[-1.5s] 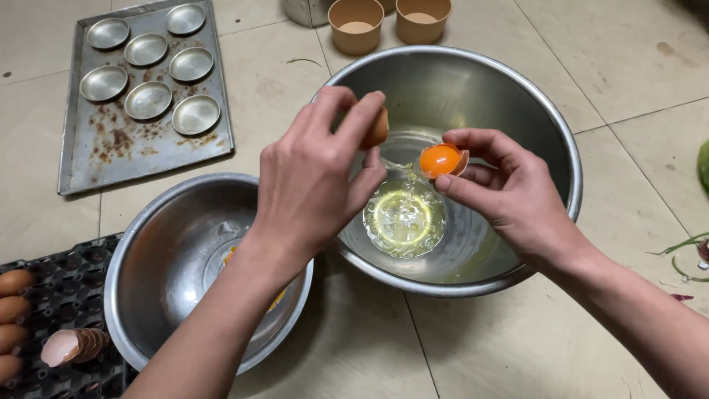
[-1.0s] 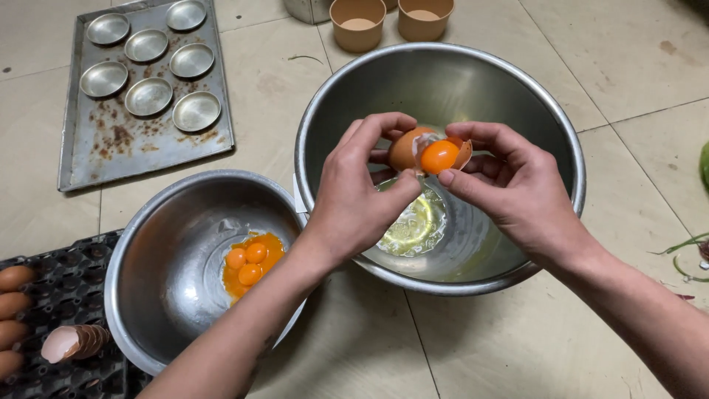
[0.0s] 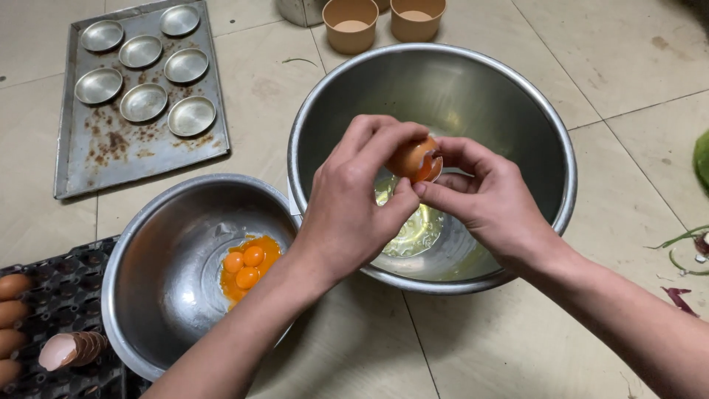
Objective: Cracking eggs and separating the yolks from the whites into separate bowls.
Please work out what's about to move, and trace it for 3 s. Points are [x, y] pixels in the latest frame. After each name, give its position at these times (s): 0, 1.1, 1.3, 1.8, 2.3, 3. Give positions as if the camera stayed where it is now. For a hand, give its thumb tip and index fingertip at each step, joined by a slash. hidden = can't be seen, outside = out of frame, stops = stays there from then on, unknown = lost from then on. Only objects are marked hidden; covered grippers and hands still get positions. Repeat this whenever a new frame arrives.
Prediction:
larger brown eggshell half: [411, 156] [384, 153] [376, 155] [379, 154] [370, 145] hidden
smaller brown eggshell half: [432, 166] [470, 138] [450, 163] [434, 179] [430, 176] [437, 181]
left hand: [406, 184]/[422, 134] [393, 171]/[385, 135] [376, 174]/[381, 135] [378, 170]/[383, 135] [372, 158]/[365, 127] [208, 260]/[215, 214]
right hand: [418, 188]/[419, 148] [447, 157]/[460, 107] [433, 185]/[435, 128] [422, 199]/[417, 142] [433, 197]/[424, 157] [429, 204]/[418, 172]

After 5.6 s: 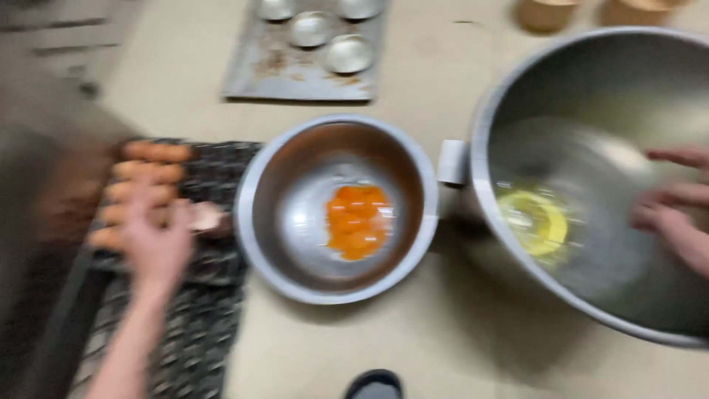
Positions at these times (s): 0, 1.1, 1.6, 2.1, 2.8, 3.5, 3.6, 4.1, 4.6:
brown egg: hidden hidden [136, 234] [194, 156] [539, 208] [570, 249] stops
left hand: [176, 204]/[148, 170] [141, 214]/[126, 207] [161, 214]/[156, 209] [203, 155]/[182, 144] [528, 229]/[538, 180] [550, 288]/[604, 260] [552, 287]/[605, 263] stops

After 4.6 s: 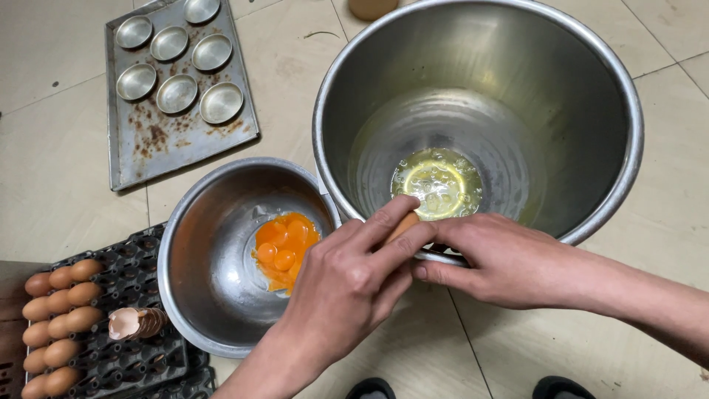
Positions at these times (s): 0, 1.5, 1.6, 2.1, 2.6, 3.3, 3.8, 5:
brown egg: [402, 227] [399, 174] [420, 174] [440, 159] [438, 163] [444, 160] [445, 152] [394, 111]
left hand: [412, 263]/[432, 227] [407, 169]/[415, 141] [425, 163]/[452, 151] [445, 178]/[438, 132] [450, 177]/[444, 142] [444, 179]/[445, 135] [453, 171]/[447, 138] [380, 131]/[404, 63]
right hand: [412, 273]/[405, 256] [424, 212]/[424, 137] [430, 199]/[409, 142] [442, 186]/[445, 143] [446, 180]/[440, 152] [448, 175]/[448, 152] [458, 166]/[458, 147] [456, 163]/[465, 121]

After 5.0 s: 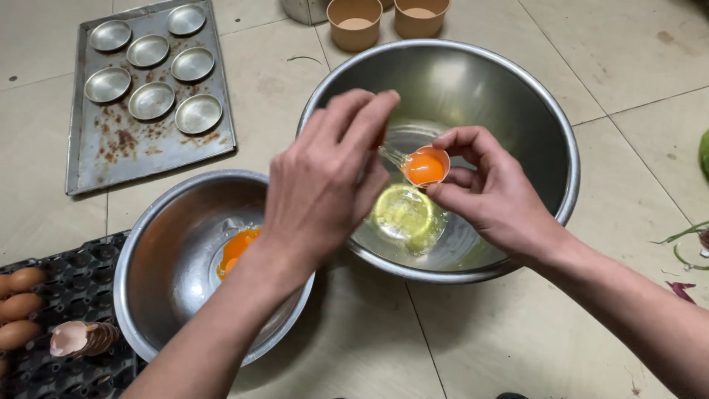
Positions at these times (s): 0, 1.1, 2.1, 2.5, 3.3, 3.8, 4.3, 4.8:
brown egg: [379, 135] [398, 164] [389, 174] [399, 166] [375, 159] [376, 150] [370, 149] [236, 167]
round brown eggshell half: [427, 166] [450, 152] [428, 169] [450, 156] [421, 206] [411, 215] [432, 185] [437, 181]
left hand: [365, 152]/[391, 95] [396, 188]/[406, 142] [390, 196]/[417, 149] [398, 189]/[409, 142] [375, 174]/[384, 133] [378, 166]/[380, 127] [368, 167]/[376, 124] [228, 178]/[235, 143]
right hand: [430, 186]/[439, 149] [435, 177]/[431, 129] [428, 187]/[422, 149] [433, 179]/[430, 135] [412, 229]/[387, 166] [403, 240]/[385, 158] [421, 209]/[419, 135] [446, 197]/[428, 162]

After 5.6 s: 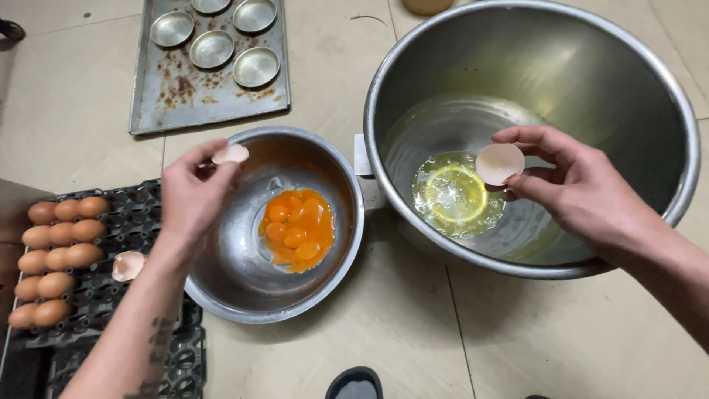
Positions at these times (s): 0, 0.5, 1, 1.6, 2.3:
brown egg: [229, 155] [458, 164] hidden hidden hidden
round brown eggshell half: [500, 164] [499, 154] [516, 152] [520, 148] [527, 147]
left hand: [239, 161]/[226, 139] [457, 185]/[505, 115] [476, 203]/[512, 146] [475, 209]/[499, 165] [478, 203]/[511, 146]
right hand: [514, 182]/[495, 141] [515, 175]/[501, 122] [543, 168]/[504, 127] stops

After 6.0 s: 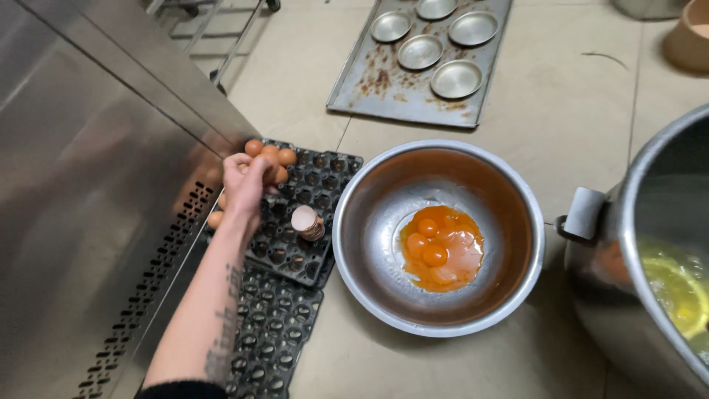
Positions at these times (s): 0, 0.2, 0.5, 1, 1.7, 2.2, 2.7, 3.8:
brown egg: [266, 168] [337, 150] [523, 195] outside outside outside outside outside
left hand: [269, 161]/[253, 157] [338, 152]/[341, 125] [533, 206]/[546, 160] [693, 386]/outside [704, 389]/outside outside [703, 391]/outside outside

